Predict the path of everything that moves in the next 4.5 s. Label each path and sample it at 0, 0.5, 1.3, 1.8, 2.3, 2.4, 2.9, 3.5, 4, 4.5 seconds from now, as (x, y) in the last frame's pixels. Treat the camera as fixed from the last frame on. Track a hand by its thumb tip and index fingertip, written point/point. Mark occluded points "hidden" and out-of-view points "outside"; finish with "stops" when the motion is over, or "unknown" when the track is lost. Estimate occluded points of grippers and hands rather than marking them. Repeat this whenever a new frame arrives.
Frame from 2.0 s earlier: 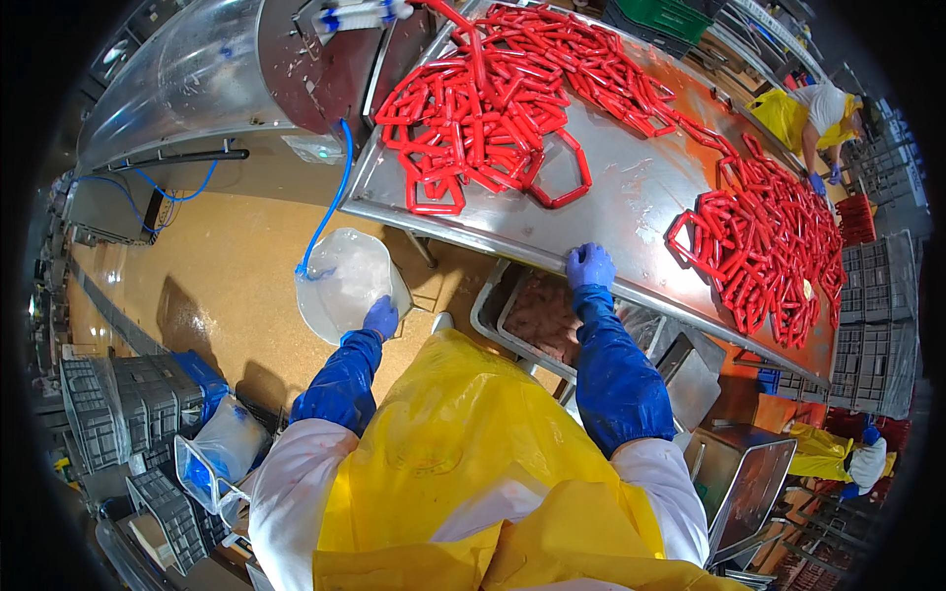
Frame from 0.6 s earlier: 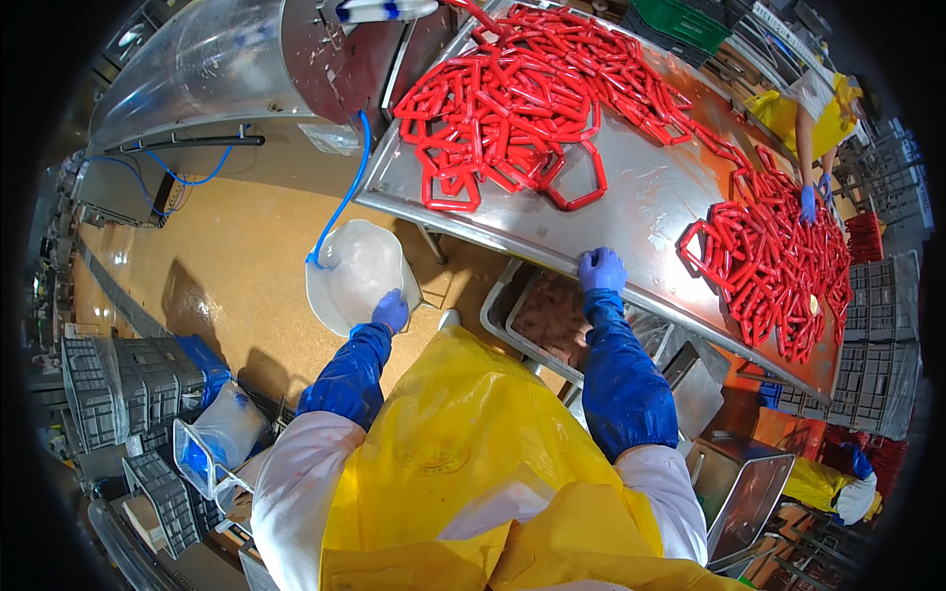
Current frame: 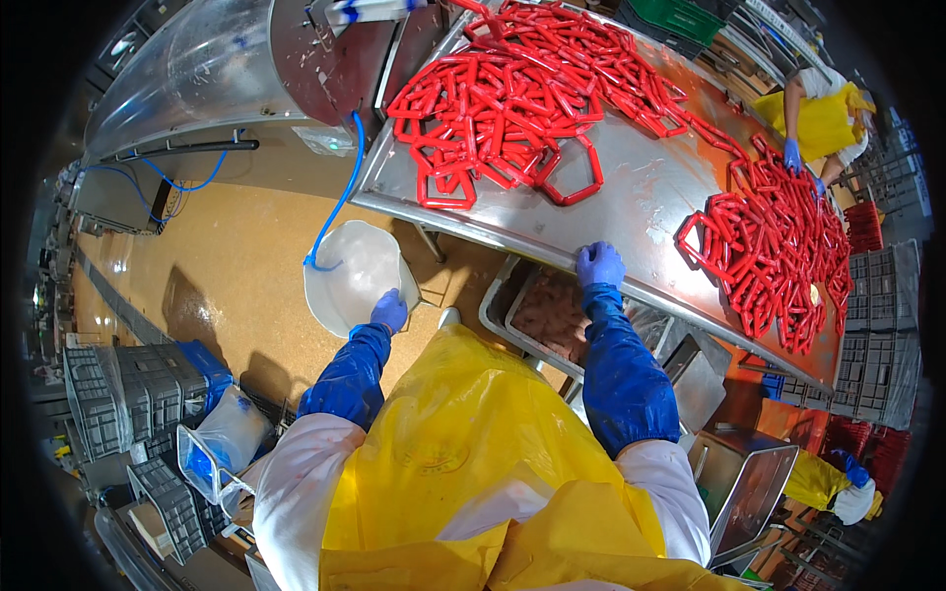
long heaped chain of red sausages: (485, 114) (485, 114) (485, 114) (485, 114) (485, 114) (485, 114) (485, 114) (485, 114) (518, 113) (508, 132)
left hand: (403, 302)/(396, 296) (404, 302)/(395, 292) (402, 302)/(395, 294) (402, 301)/(396, 293) (403, 302)/(396, 294) (402, 302)/(396, 294) (403, 301)/(396, 293) (414, 267)/(406, 253) (485, 113)/(494, 95) (562, 160)/(553, 152)
right hand: (587, 250)/(593, 254) (587, 249)/(593, 252) (586, 249)/(593, 252) (587, 250)/(594, 252) (587, 250)/(594, 253) (586, 249)/(593, 253) (587, 249)/(594, 253) (584, 251)/(591, 253) (531, 323)/(530, 320) (534, 218)/(546, 203)

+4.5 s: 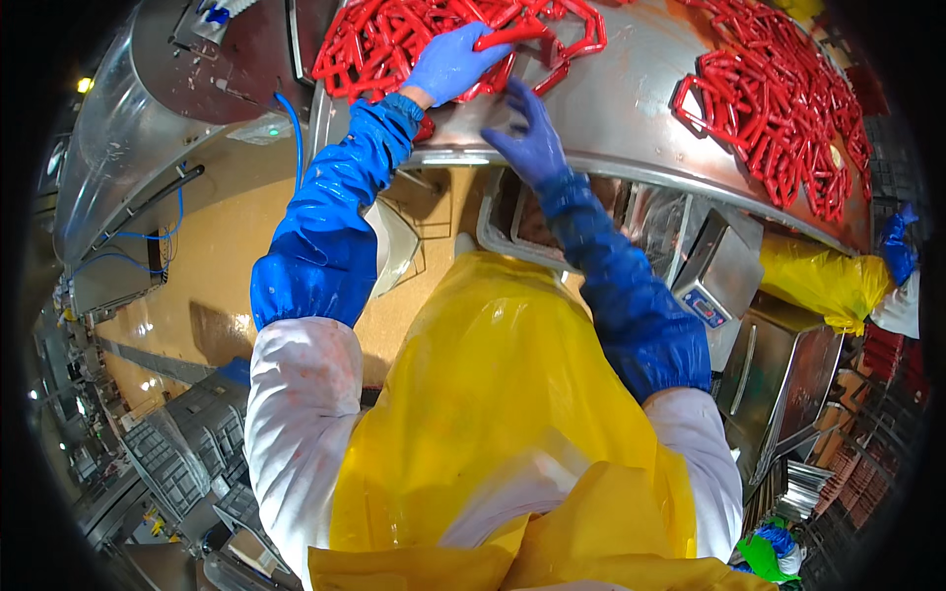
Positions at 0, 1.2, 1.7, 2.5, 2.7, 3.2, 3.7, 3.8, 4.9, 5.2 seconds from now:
long heaped chain of red sausages: (421, 44) (415, 71) (407, 73) (422, 74) (420, 73) (412, 89) (413, 71) (413, 68) (410, 59) (423, 57)
torn strip of red sausage casing: hidden hidden (574, 189) (685, 131) stops
left hand: (502, 51)/(491, 47) (502, 141)/(504, 158) (510, 187)/(501, 184) (542, 220)/(548, 210) (533, 234)/(527, 228) (422, 239)/(434, 255) (490, 161)/(499, 166) (531, 146)/(542, 151) (531, 84)/(542, 94) (546, 78)/(551, 88)
right hand: (492, 124)/(502, 103) (533, 200)/(535, 196) (568, 146)/(568, 145) (556, 222)/(554, 215) (588, 224)/(582, 213) (553, 133)/(529, 141) (579, 207)/(587, 203) (604, 235)/(609, 230) (546, 76)/(536, 72) (557, 87)/(557, 80)

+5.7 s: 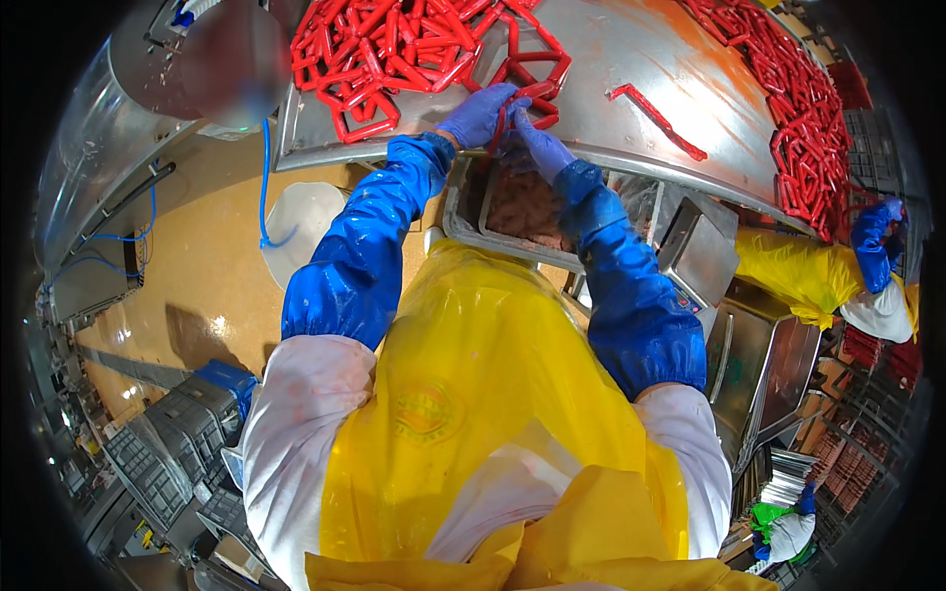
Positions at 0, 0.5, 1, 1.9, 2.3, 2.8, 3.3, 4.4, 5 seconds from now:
short string of red sausages: hidden hidden hidden hidden hidden (559, 150) (551, 140) (465, 207) (564, 193)
left hand: (521, 111)/(524, 97) (513, 95)/(515, 108) (524, 100)/(530, 102) (540, 112)/(542, 109) (546, 128)/(549, 119) (539, 135)/(552, 122) (471, 86)/(471, 66) (460, 187)/(458, 183) (495, 236)/(501, 227)
right hand: (510, 119)/(495, 143) (526, 112)/(523, 108) (535, 111)/(535, 110) (539, 124)/(542, 129) (551, 102)/(543, 115) (548, 127)/(543, 130) (573, 108)/(567, 112) (534, 208)/(535, 208) (641, 143)/(624, 154)

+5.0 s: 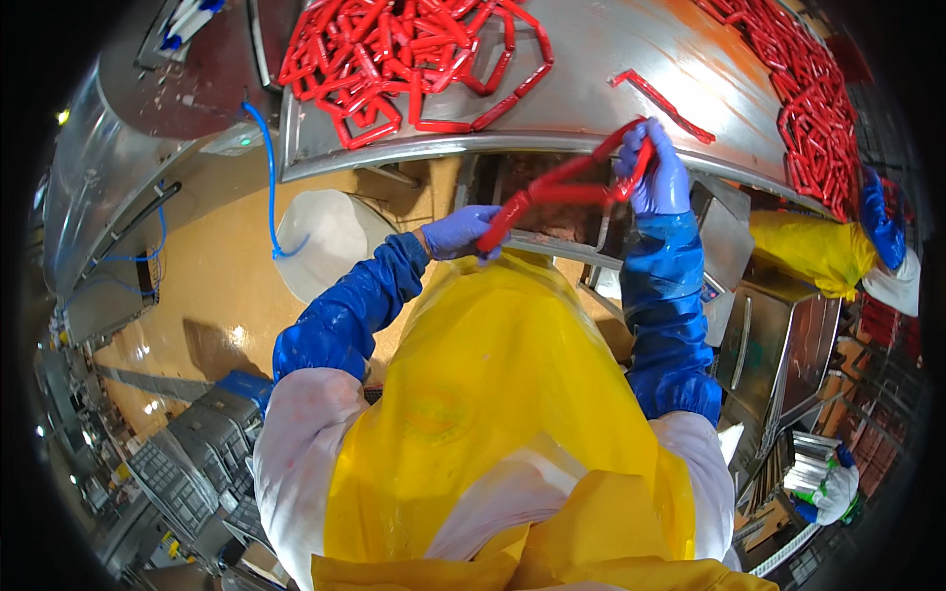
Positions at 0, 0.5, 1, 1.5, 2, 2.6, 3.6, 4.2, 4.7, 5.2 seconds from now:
long heaped chain of red sausages: (384, 56) (384, 56) (425, 38) (376, 40) (385, 27) (393, 40) (431, 31) (442, 35) (433, 17) (409, 33)
short string of red sausages: (569, 185) (708, 239) (724, 246) stops
left hand: (505, 233)/(510, 223) (418, 110)/(394, 109) (515, 176)/(526, 163) (529, 164)/(544, 155) (396, 47)/(388, 43) (515, 143)/(516, 131) (525, 131)/(515, 133) (525, 107)/(534, 94) (526, 104)/(524, 92) (526, 123)/(525, 133)
right hand: (642, 128)/(626, 140) (691, 240)/(704, 238) (621, 180)/(604, 200) (674, 237)/(670, 242) (799, 151)/(786, 172) (557, 37)/(566, 46) (549, 121)/(555, 113) (530, 113)/(521, 90) (522, 114)/(516, 105) (520, 144)/(515, 143)

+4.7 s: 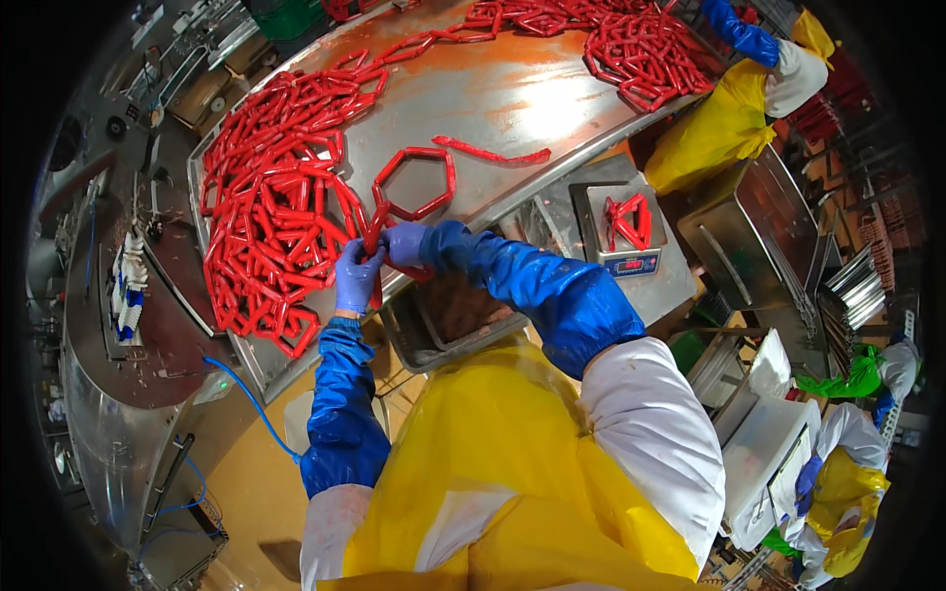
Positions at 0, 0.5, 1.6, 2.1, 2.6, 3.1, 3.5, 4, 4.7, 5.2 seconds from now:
long heaped chain of red sausages: (278, 236) (263, 261) (250, 292) (206, 347) (182, 352) (198, 294) (261, 237) (346, 150) (449, 97) (449, 97)
torn strip of red sausage casing: (492, 155) (492, 155) (492, 155) (492, 155) (492, 155) (492, 155) (479, 161) (446, 236) (485, 314) (440, 341)
left hand: (384, 250)/(377, 241) (395, 263)/(400, 271) (387, 304)/(396, 301) (330, 298)/(324, 294) (308, 314)/(302, 308) (233, 302)/(218, 304) (247, 255)/(231, 251) (346, 186)/(320, 178) (251, 313)/(240, 312) (234, 366)/(233, 366)
right hand: (385, 260)/(380, 254) (404, 281)/(403, 280) (398, 272)/(387, 273) (330, 275)/(325, 271) (290, 284)/(290, 275) (275, 248)/(281, 232) (508, 176)/(516, 173) (471, 258)/(464, 256) (493, 317)/(490, 324) (460, 332)/(461, 336)

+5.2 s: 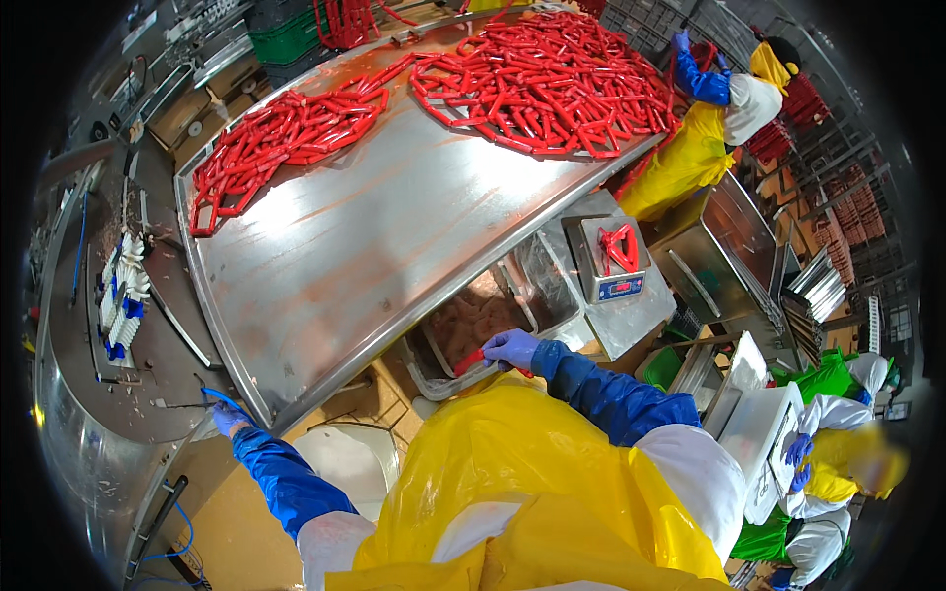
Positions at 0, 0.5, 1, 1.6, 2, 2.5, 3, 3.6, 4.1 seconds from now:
torn strip of red sausage casing: (479, 358) (440, 354) (519, 312) (443, 349) outside hidden hidden hidden hidden
left hand: (224, 400)/(222, 400) (425, 371)/(414, 333) (512, 327)/(515, 319) (460, 355)/(452, 341) outside (416, 501)/(411, 499) (394, 400)/(399, 398) (379, 472)/(381, 480) (398, 463)/(400, 460)
right hand: (485, 353)/(484, 357) (438, 363)/(437, 359) (533, 322)/(528, 322) (449, 349)/(439, 344) (459, 336)/(457, 331) (467, 341)/(468, 332) (443, 359)/(445, 364) (430, 335)/(425, 333) (311, 273)/(302, 245)

